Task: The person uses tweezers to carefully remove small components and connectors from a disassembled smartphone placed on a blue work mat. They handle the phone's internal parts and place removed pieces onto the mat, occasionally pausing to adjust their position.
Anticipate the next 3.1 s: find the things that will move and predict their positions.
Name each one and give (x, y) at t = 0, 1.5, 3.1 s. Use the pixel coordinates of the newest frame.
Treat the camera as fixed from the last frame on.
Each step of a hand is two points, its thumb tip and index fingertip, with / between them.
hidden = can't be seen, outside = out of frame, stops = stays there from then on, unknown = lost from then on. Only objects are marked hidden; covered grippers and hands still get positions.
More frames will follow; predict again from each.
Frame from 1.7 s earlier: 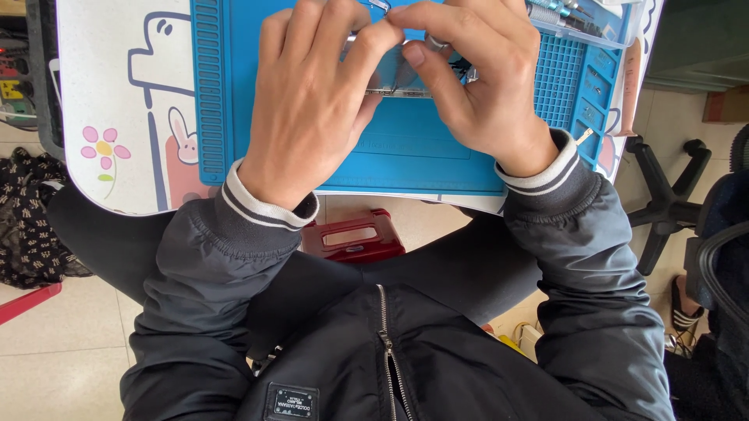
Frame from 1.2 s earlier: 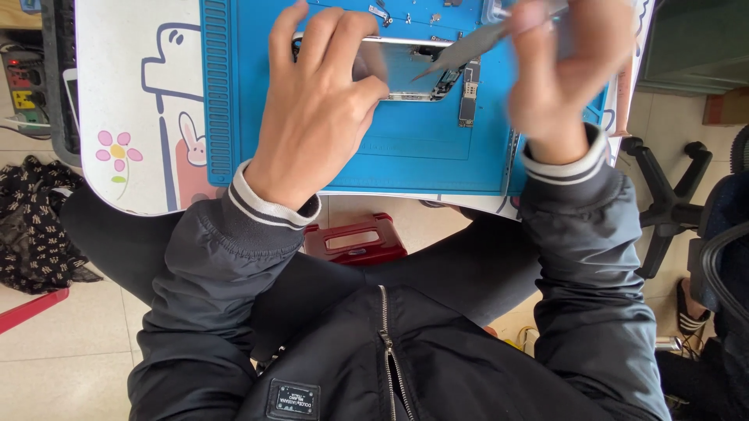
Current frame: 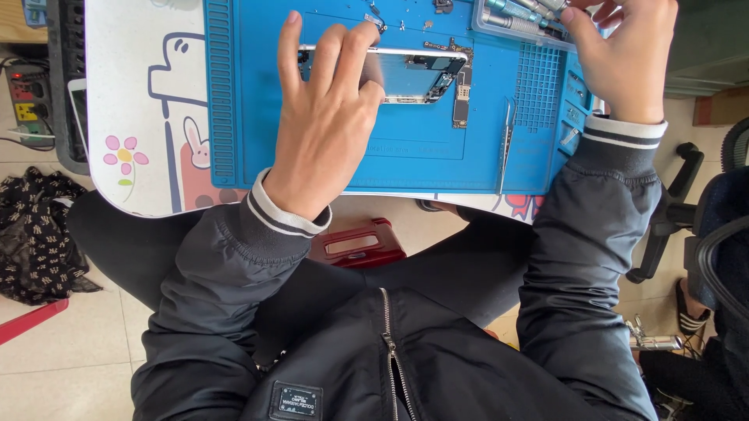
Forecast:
curved metal tweezers: (504, 149) (416, 120) (407, 115)
left hand: (363, 76)/(361, 96) (360, 61)/(378, 77) (358, 59)/(377, 78)
right hand: (568, 5)/(582, 11) (428, 118)/(414, 110) (421, 113)/(409, 108)

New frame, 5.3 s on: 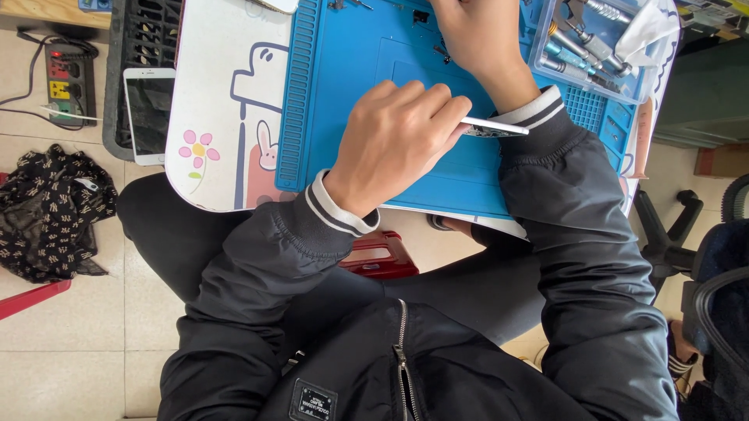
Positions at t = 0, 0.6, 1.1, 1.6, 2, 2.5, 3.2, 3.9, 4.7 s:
silver smartphone housing: (459, 123) (460, 123) (466, 106) (475, 105) (479, 106) (480, 107) (482, 116) stops
curved metal tweezers: hidden hidden (601, 26) (566, 104) (560, 113) (583, 109) (548, 145) (534, 152) (531, 149)
left hand: (462, 109)/(448, 117) (461, 108)/(449, 119) (472, 94)/(466, 88) (480, 94)/(484, 95) (485, 107)/(480, 109) (486, 105)/(481, 111) (481, 95)/(480, 100) (481, 95)/(482, 101) (487, 98)/(483, 99)

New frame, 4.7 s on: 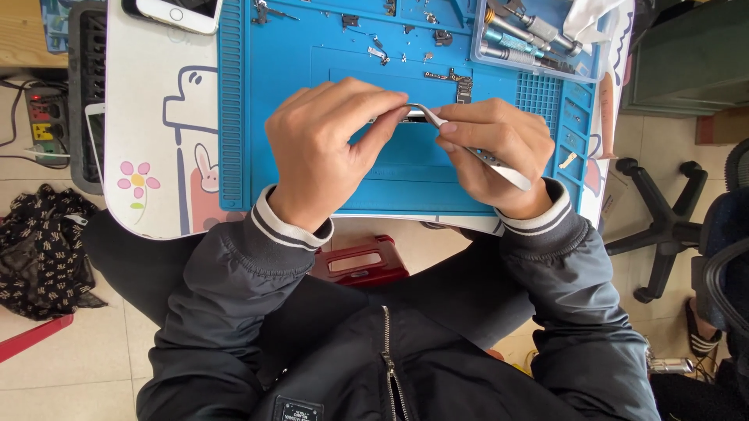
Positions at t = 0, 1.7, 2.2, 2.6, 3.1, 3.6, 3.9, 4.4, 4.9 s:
curved metal tweezers: (470, 145) (518, 177) (527, 183) (527, 183) hidden hidden hidden hidden hidden
right hand: (440, 136)/(445, 134) (497, 204)/(514, 169) outside (428, 395)/(405, 351) (410, 360)/(419, 368) (423, 374)/(416, 369) (419, 362)/(417, 344) (468, 297)/(467, 297) outside

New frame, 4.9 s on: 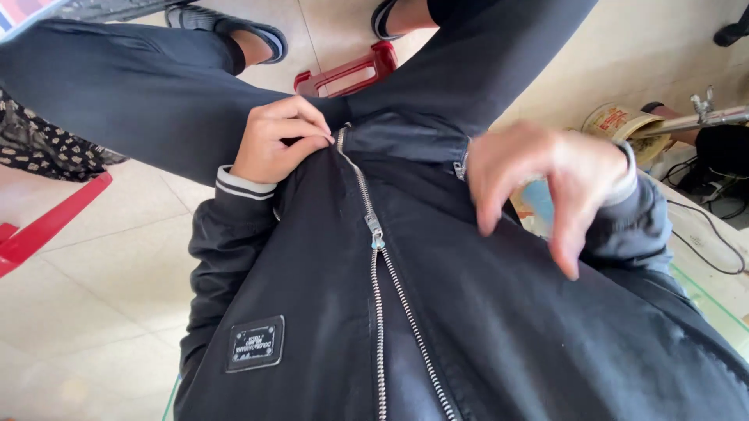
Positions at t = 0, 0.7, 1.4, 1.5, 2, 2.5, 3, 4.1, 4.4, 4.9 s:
left hand: (330, 131)/(331, 141) (344, 233)/(358, 235) (355, 232)/(379, 213) (347, 218)/(374, 206) (291, 181)/(292, 190) (199, 153)/(128, 151) (177, 118)/(151, 120) (235, 78)/(216, 98) (235, 82)/(224, 101) (252, 133)/(188, 128)
right hand: (571, 276)/(487, 228) (451, 196)/(430, 185) (437, 172)/(444, 177) (443, 165)/(440, 167) (454, 126)/(462, 102) (462, 122)/(487, 85) (439, 122)/(451, 82) (438, 157)/(459, 104) (443, 151)/(469, 96) (440, 143)/(484, 79)

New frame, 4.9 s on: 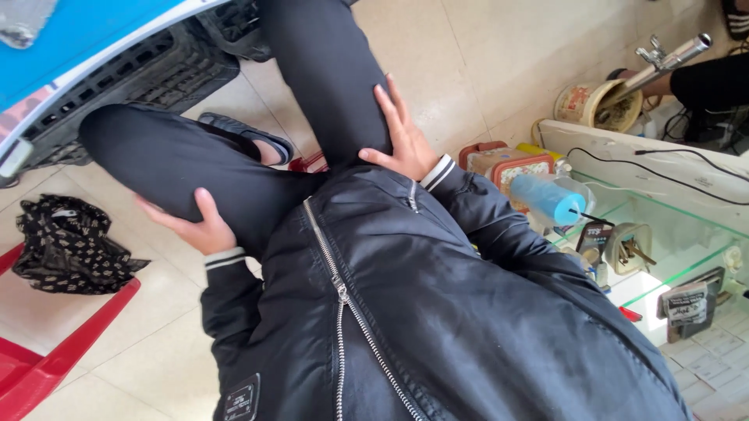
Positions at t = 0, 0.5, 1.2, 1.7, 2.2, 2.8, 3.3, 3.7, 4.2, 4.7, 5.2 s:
left hand: (196, 190)/(138, 198) (288, 235)/(228, 208) (299, 237)/(269, 206) (309, 245)/(275, 218) (276, 240)/(236, 226) (218, 179)/(125, 209) (265, 140)/(221, 109) (279, 152)/(269, 136) (303, 167)/(288, 156) (266, 181)/(265, 158) (240, 225)/(236, 188)
right hand: (359, 153)/(376, 87) (325, 132)/(325, 93) (330, 149)/(322, 118) (338, 146)/(331, 113) (342, 141)/(343, 104) (336, 136)/(326, 110) (321, 146)/(312, 121) (344, 160)/(339, 108) (361, 164)/(341, 158) (365, 152)/(344, 154) (405, 153)/(376, 144)

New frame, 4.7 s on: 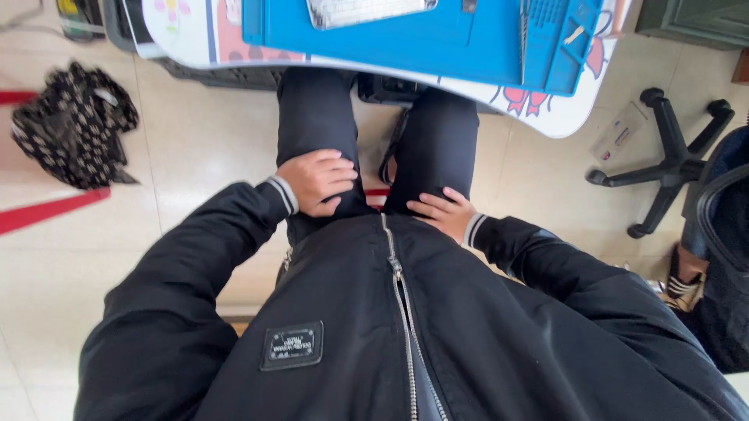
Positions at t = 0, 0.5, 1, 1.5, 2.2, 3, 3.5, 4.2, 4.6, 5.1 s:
silver smartphone housing: (370, 8) (370, 8) (370, 8) (370, 8) (370, 8) (370, 8) (370, 8) (370, 8) outside outside
curved metal tweezers: (522, 37) (522, 37) (522, 37) (522, 37) (522, 37) (522, 37) (522, 37) (522, 37) (506, 38) (629, 43)
small red plastic stool: (376, 198) (376, 198) (376, 198) (376, 198) (376, 198) (375, 189) (388, 174) (383, 155) (379, 136) (379, 136)
left hand: (343, 199)/(351, 182) (293, 218)/(312, 189) (288, 216)/(309, 189) (285, 218)/(306, 192) (298, 225)/(313, 198) (404, 198)/(390, 198) (409, 188)/(400, 178) (467, 150)/(473, 148) (366, 10)/outside (370, 17)/outside
right hand: (425, 223)/(407, 214) (447, 239)/(431, 220) (454, 229)/(441, 217) (456, 227)/(440, 217) (447, 255)/(443, 232) (462, 250)/(453, 236) (465, 239)/(467, 216) (556, 123)/(542, 129) (513, 23)/(520, 35) (615, 8)/outside

